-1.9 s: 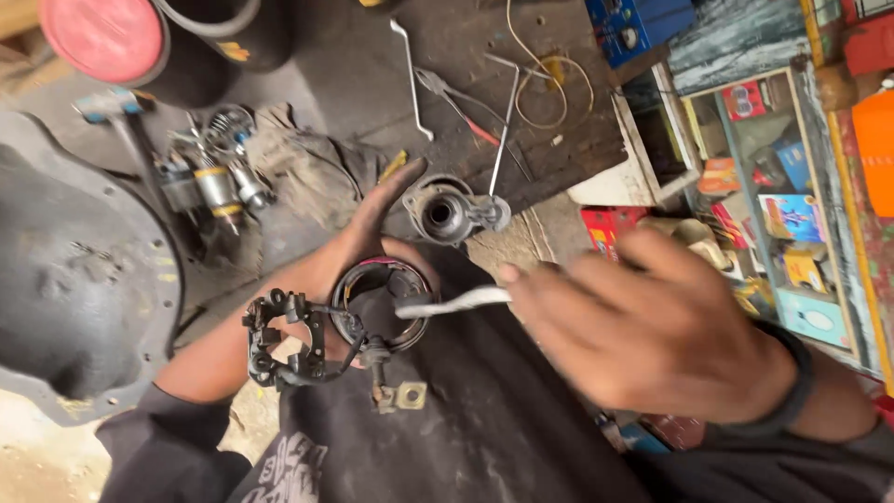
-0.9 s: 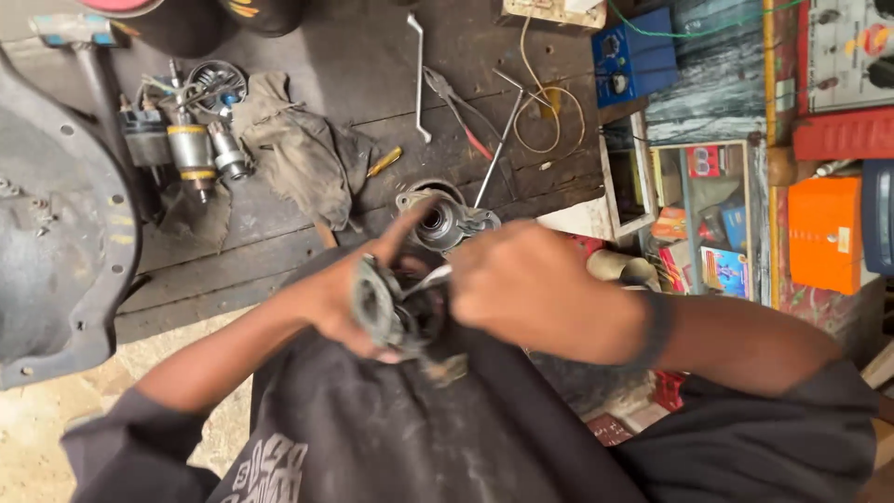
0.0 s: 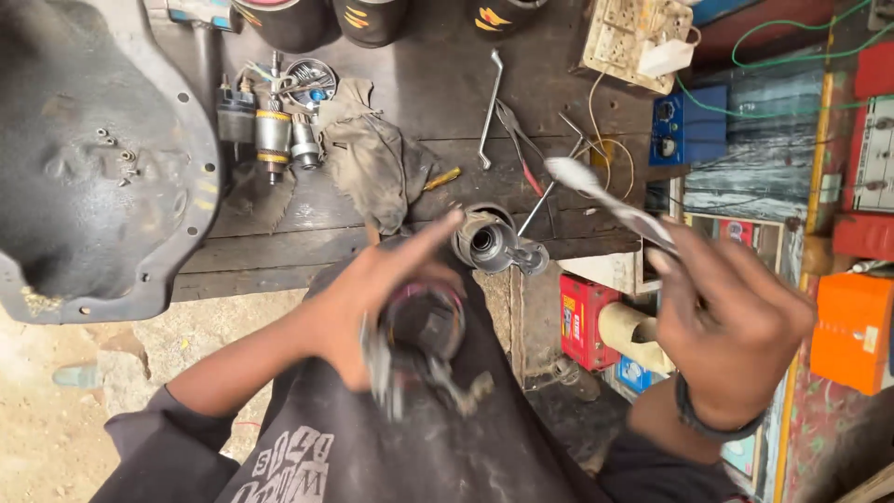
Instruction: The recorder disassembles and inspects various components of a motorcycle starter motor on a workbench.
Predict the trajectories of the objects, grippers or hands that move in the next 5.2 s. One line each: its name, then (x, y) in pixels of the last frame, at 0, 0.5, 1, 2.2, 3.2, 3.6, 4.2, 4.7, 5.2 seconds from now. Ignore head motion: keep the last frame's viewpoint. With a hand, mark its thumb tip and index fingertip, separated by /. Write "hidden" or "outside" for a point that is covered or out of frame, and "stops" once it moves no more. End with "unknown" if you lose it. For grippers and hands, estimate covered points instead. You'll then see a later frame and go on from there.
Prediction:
cylindrical stator housing with brush holder: (422, 326) (444, 332) (382, 239) (328, 118) (349, 153) stops
white and black toothbrush: (636, 221) (625, 243) (494, 246) (413, 222) (373, 212) (382, 227) (385, 223) (366, 239) (371, 227)
bunch of small nuts and screws: (120, 158) (120, 158) (120, 158) (120, 158) (120, 158) (134, 175) (154, 200) (110, 203) (55, 207)
left hand: (406, 372)/(454, 201) (465, 423)/(521, 412) (373, 201)/(388, 210) (342, 132)/(276, 94) (124, 179)/(80, 159) (148, 182)/(129, 160) (165, 218)/(163, 183) (172, 218)/(158, 202) (45, 193)/(57, 187)
right hand: (656, 265)/(658, 227) (626, 271)/(643, 257) (505, 269)/(515, 253) (430, 237)/(433, 218) (395, 237)/(394, 222) (402, 245)/(401, 230) (403, 241)/(405, 227) (385, 254)/(385, 241) (390, 245)/(392, 235)

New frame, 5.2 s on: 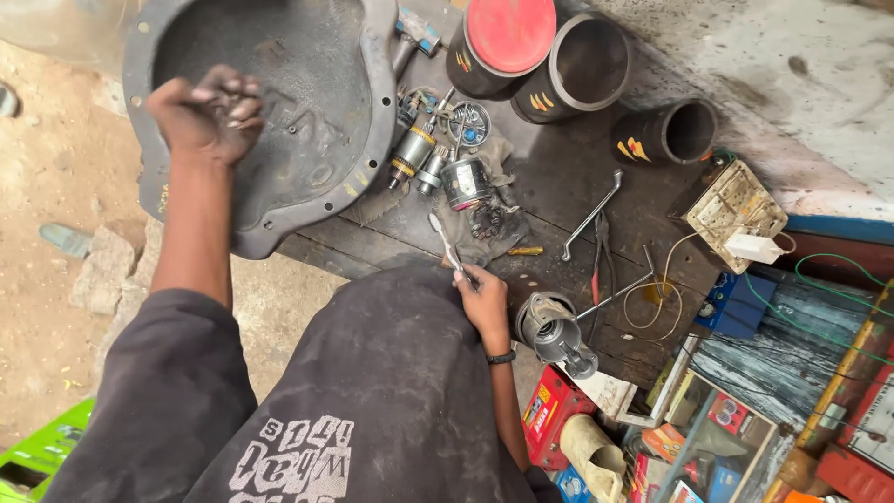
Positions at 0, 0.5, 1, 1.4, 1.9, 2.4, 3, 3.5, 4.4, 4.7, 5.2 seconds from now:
white and black toothbrush: (453, 253) (491, 254) (486, 240) (489, 260) stops
large grey metal basin: (263, 109) (263, 109) (263, 109) (263, 109) (267, 153) (141, 149) (49, 123) (26, 179) (135, 176) (175, 177) (245, 116)
bunch of small nuts and screws: (226, 109) (229, 136) (232, 163) (153, 307) hidden hidden (15, 274) outside hidden hidden hidden
left hand: (216, 88)/(228, 89) (290, 125)/(260, 124) (220, 128)/(233, 154) (140, 257)/(155, 282) (208, 239)/(204, 240) (201, 221)/(178, 212) (63, 249)/(28, 224) (37, 202)/(13, 184) (133, 200)/(115, 185) (99, 206)/(59, 237) (98, 93)/(79, 98)
right hand: (457, 276)/(460, 267) (488, 279)/(500, 266) (470, 289)/(492, 257) (428, 288)/(440, 264) (372, 87)/(379, 70) (117, 189)/(32, 120) (148, 164)/(56, 111) (104, 231)/outside (129, 246)/(89, 217) (204, 167)/(226, 92) (248, 97)/(271, 38)

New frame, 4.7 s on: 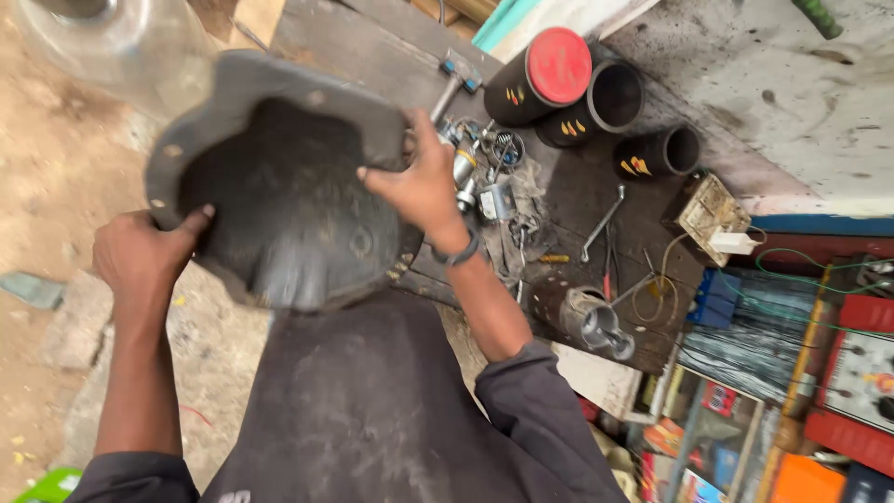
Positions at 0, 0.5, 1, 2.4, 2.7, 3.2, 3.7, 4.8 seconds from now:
cylindrical stator housing with brush holder: (494, 204) (494, 204) (494, 204) (494, 204) (494, 204) (494, 204) (506, 199) (358, 112)
large grey metal basin: (286, 189) (324, 138) (326, 130) (314, 142) (313, 120) (316, 128) stops
bunch of small nuts and screws: hidden hidden hidden hidden hidden (260, 147) (335, 154) (335, 154)
silver starter pinion drive: (467, 193) (467, 193) (467, 193) (467, 193) (467, 193) (467, 193) (467, 193) (393, 270)
left hand: (211, 216)/(169, 245) (233, 116)/(206, 121) (212, 110)/(211, 150) (208, 227)/(231, 205) (209, 216)/(230, 195) (277, 145)/(272, 139) (435, 182)/(445, 165) (396, 292)/(382, 279)
right hand: (364, 172)/(392, 114) (340, 123)/(368, 76) (340, 229)/(318, 224) (298, 155)/(290, 177) (256, 196)/(278, 178) (417, 248)/(423, 244) (496, 210)/(525, 178) (363, 144)/(371, 91)

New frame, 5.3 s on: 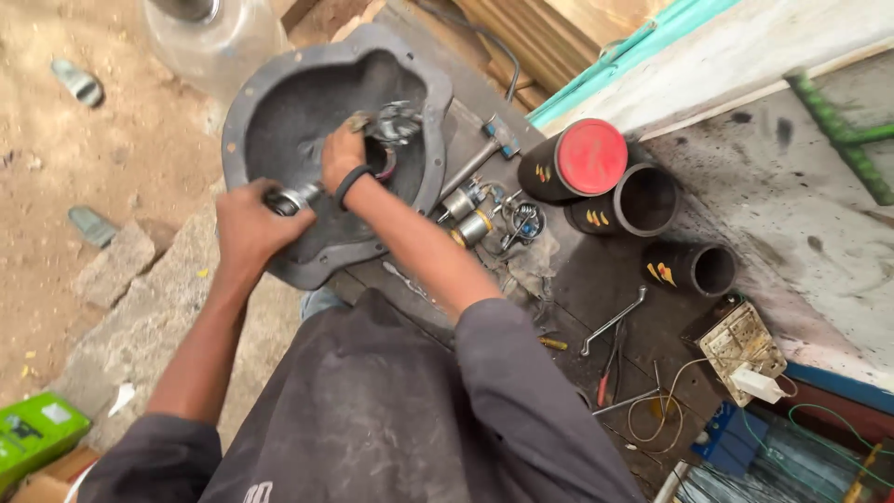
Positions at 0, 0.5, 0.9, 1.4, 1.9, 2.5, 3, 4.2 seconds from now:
silver starter pinion drive: (292, 200) (312, 163) (317, 175) (323, 184) stops
armature with yellow bands: (475, 226) (475, 226) (482, 230) (480, 252) (515, 351) (449, 256) (382, 191) (404, 204)
starter solenoid with terminals: (462, 201) (462, 201) (462, 201) (462, 201) (486, 195) (326, 218) (337, 223) (358, 218)
round end cap holding a spring: (524, 219) (524, 219) (524, 219) (524, 219) (524, 219) (524, 219) (524, 219) (554, 227)
left hand: (309, 206)/(289, 193) (323, 180)/(296, 159) (316, 195)/(308, 165) (446, 246)/(443, 232) (491, 206)/(487, 185) (342, 241)/(308, 222) (339, 236)/(320, 221) (460, 206)/(458, 196)
right hand: (340, 155)/(345, 145) (348, 211)/(340, 193) (494, 235)/(503, 226) (471, 255)/(498, 251) (542, 360)/(517, 319) (446, 264)/(451, 239) (359, 194)/(404, 187) (535, 235)/(582, 217)

